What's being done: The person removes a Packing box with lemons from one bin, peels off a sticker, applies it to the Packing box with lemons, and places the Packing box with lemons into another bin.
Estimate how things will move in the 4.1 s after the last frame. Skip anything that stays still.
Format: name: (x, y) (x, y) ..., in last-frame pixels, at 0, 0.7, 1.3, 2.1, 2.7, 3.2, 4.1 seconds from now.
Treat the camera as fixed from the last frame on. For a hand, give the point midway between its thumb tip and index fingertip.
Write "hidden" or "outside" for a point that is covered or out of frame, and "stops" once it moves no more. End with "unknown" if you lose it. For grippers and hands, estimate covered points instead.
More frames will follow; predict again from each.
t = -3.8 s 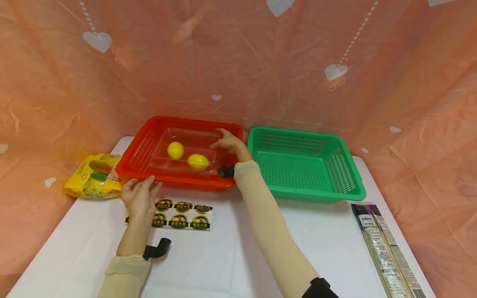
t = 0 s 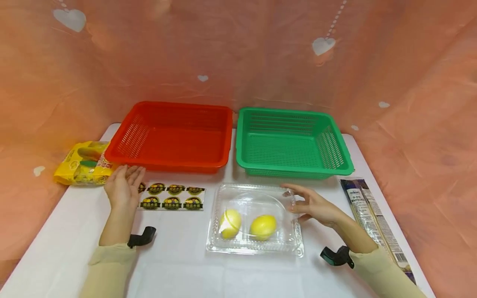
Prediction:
sheet of black and yellow stickers: (164, 197) (164, 197) (154, 168) (279, 153) (274, 154) (272, 153) (247, 168)
round black and yellow sticker: hidden (135, 187) (115, 160) (244, 145) (241, 149) stops
left hand: (121, 165) (123, 187) (102, 161) (232, 150) (233, 157) stops
right hand: (281, 197) (286, 195) (296, 179) (235, 160) (239, 158) (239, 157) (237, 154)

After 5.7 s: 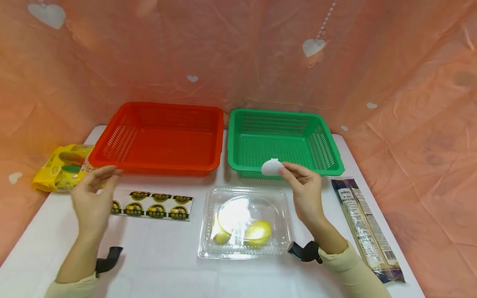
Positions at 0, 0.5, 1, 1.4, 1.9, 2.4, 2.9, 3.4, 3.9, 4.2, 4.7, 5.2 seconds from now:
round black and yellow sticker: (272, 167) (265, 175) (251, 195) (252, 207) (251, 212) stops
right hand: (278, 168) (268, 177) (256, 196) (257, 205) (255, 211) (254, 213) (250, 209) (251, 200) (250, 198) (251, 196) (324, 165) (335, 167)

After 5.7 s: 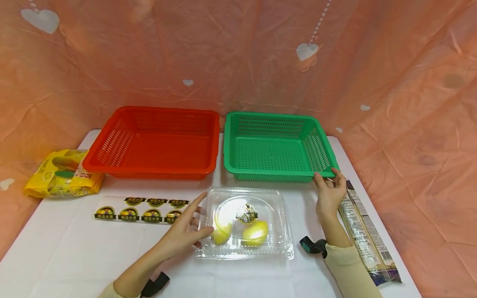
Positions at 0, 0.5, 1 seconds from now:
clear plastic box with two lemons: (245, 223) (257, 194) (292, 134)
round black and yellow sticker: (247, 214) (259, 184) (293, 125)
left hand: (208, 211) (216, 178) (254, 120)

